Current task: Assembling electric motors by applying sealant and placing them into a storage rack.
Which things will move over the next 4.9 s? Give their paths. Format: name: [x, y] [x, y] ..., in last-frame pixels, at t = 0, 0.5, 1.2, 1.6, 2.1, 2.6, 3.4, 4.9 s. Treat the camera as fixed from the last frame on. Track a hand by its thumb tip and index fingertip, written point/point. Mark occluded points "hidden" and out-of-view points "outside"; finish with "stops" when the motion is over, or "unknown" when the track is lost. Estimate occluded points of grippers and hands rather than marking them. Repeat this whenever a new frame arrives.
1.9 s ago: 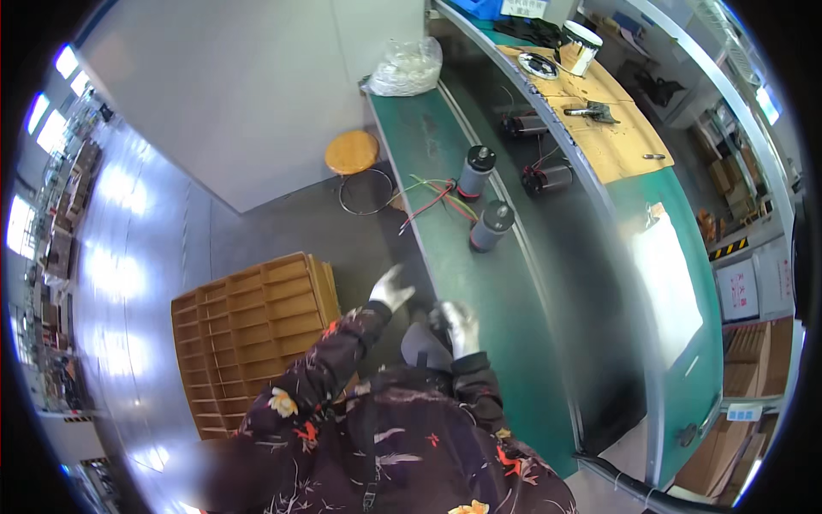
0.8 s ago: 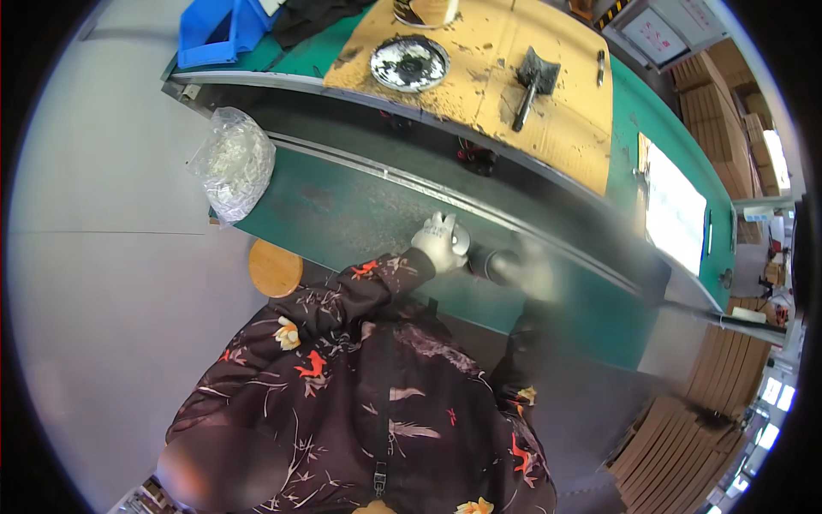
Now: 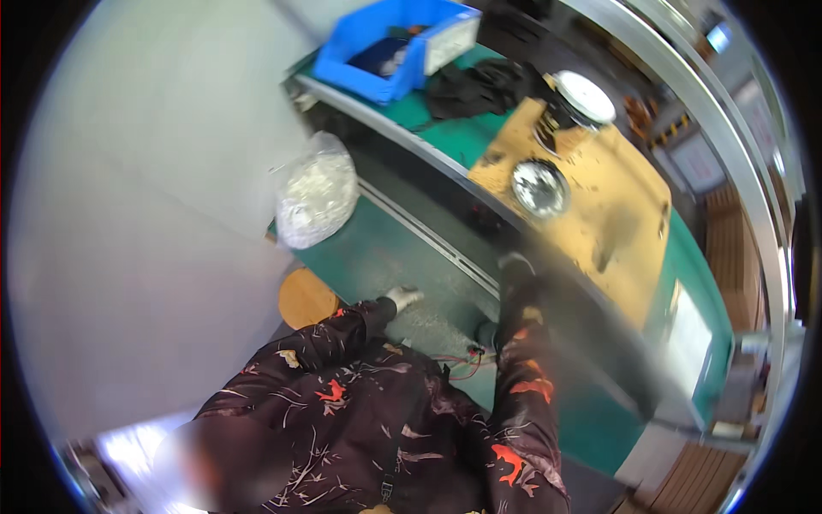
grey cylindrical motor with wires: [511, 279] [472, 288] [480, 317] [481, 323] [481, 313] stops
grey cylindrical motor with wires: [485, 218] [485, 218] [485, 218] [485, 218] [485, 218] [521, 238] [452, 266] [451, 285]
left hand: [429, 297]/[423, 291] [478, 295]/[473, 270] [474, 334]/[479, 294] [481, 331]/[475, 296] [452, 328]/[445, 319] [479, 412]/[486, 405] [464, 274]/[459, 244] [399, 310]/[411, 294]
right hand: [507, 267]/[513, 267] [417, 308]/[437, 307] [459, 371]/[478, 377] [458, 370]/[477, 367] [469, 383]/[472, 381] [510, 247]/[519, 235] [405, 292]/[414, 290] [407, 304]/[412, 298]

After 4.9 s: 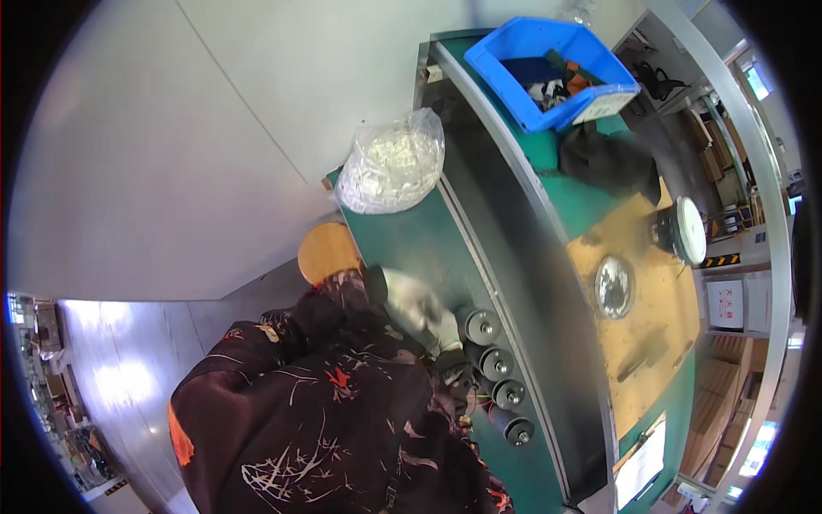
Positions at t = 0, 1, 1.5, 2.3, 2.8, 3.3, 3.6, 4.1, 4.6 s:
small white packets: hidden hidden hidden hidden [373, 159] [441, 242] [463, 325] [324, 405] hidden
small white packets: hidden hidden [419, 163] [416, 162] [414, 162] [420, 303] [382, 417] hidden hidden
left hand: [423, 322]/[439, 310] [394, 166]/[395, 160] [393, 160]/[394, 155] [397, 164]/[392, 160] [365, 156]/[369, 161] [440, 235]/[442, 246] [469, 318]/[466, 318] [321, 411]/[324, 413] [379, 423]/[376, 418]
right hand: [425, 313]/[431, 308] [405, 171]/[411, 153] [420, 160]/[421, 157] [414, 178]/[418, 171] [420, 160]/[423, 160] [414, 312]/[419, 310] [381, 418]/[383, 418] [311, 338]/[308, 331] [254, 450]/[255, 450]

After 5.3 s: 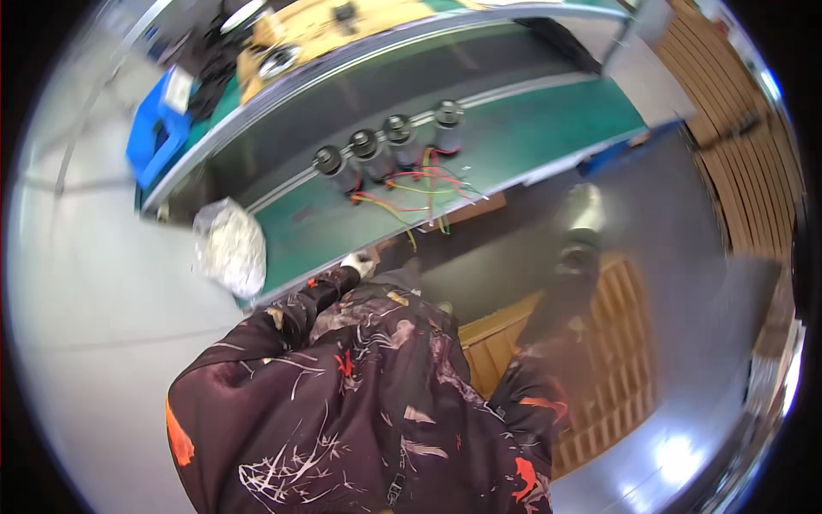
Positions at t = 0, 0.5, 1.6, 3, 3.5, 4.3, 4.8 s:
paint can with yellow label: [254, 26] [254, 26] [254, 26] [248, 27] [198, 44] [229, 117] [237, 133]
white round can lid: [243, 13] [243, 13] [243, 13] [248, 16] [192, 37] [181, 72] [181, 87]
left hand: [373, 262]/[370, 260] [377, 204]/[370, 198] [356, 275]/[344, 281] [272, 46]/[246, 42] [224, 77]/[220, 67] [220, 162]/[236, 139] [239, 165]/[247, 149]
right hand: [593, 188]/[584, 185] [357, 150]/[357, 154] outside [287, 39]/[287, 17] [225, 76]/[241, 35] [238, 118]/[217, 59] [239, 109]/[208, 88]

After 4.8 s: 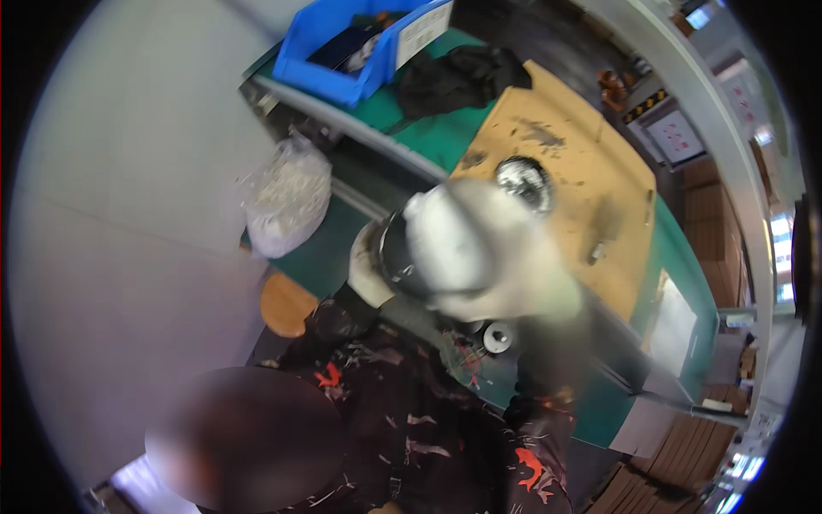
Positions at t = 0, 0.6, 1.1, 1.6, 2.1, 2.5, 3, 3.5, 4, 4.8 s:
paint can with yellow label: [414, 251] [384, 250] [394, 239] [411, 175] [538, 101] [557, 121] [550, 121] [553, 118] [552, 116] [552, 110]
white round can lid: [447, 240] [577, 124] [561, 115] stops
left hand: [375, 223]/[400, 213] [336, 226]/[362, 217] [363, 227]/[380, 213] [363, 176]/[402, 165] [487, 59]/[505, 71] [552, 78]/[556, 81] [538, 88]/[543, 77] [529, 98]/[538, 87] [524, 96]/[537, 86] [533, 72]/[545, 85]
right hand: [447, 294]/[460, 185] [619, 123]/[590, 103] [594, 105]/[566, 99] [523, 183]/[511, 126] [521, 126]/[543, 90] [573, 142]/[579, 125] [573, 144]/[578, 120] [575, 145]/[573, 114] [572, 135]/[572, 103] [573, 141]/[583, 102]

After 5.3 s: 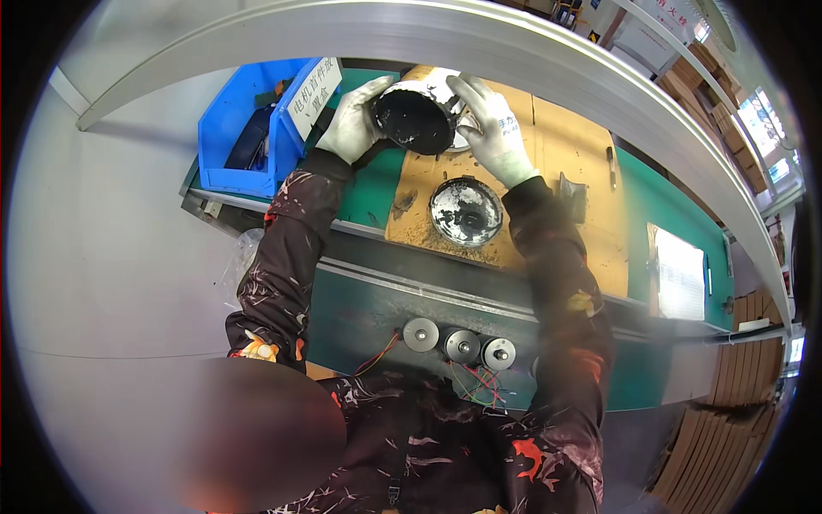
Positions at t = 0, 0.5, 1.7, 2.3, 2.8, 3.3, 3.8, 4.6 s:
paint can with yellow label: [416, 116] [388, 132] [443, 128] [454, 124] [472, 127] stops
left hand: [373, 81]/[396, 81] [343, 113]/[372, 105] [413, 109]/[426, 102] [428, 113]/[433, 95] [412, 114]/[418, 101] [418, 124]/[420, 112] [364, 296]/[351, 276] [401, 342]/[389, 322]
right hand: [464, 130]/[455, 87] [440, 143]/[435, 103] [487, 111]/[476, 127] [486, 106]/[483, 126] [506, 110]/[499, 129] [514, 116]/[512, 137] [589, 212]/[571, 206] [567, 266]/[588, 260]

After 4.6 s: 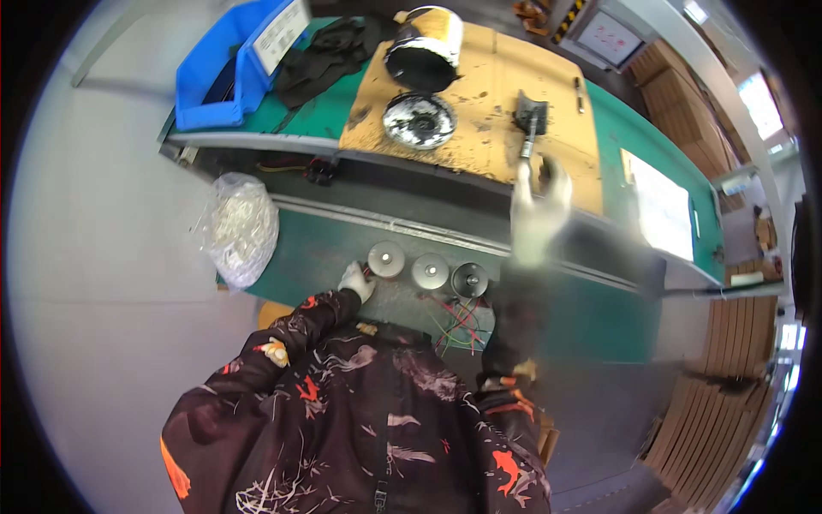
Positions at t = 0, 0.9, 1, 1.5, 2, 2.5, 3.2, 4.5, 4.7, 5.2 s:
black-handled brush: [529, 136] [457, 109] [451, 107] [442, 118] [389, 235] [389, 236] [450, 119] [390, 235] [391, 234] hidden
left hand: [373, 280]/[360, 261] [327, 330]/[324, 330] [331, 333]/[328, 332] [330, 335]/[329, 333] [332, 334]/[329, 335] [332, 334]/[329, 337] [333, 336]/[330, 338] [333, 336]/[330, 336] [334, 335]/[331, 336] [389, 283]/[376, 244]
right hand: [524, 166]/[547, 160] [473, 87]/[483, 93] [460, 89]/[473, 94] [459, 98]/[469, 100] [393, 223]/[400, 226] [393, 227]/[399, 228] [479, 96]/[485, 100] [394, 222]/[400, 225] [394, 223]/[400, 226] [463, 224]/[453, 233]

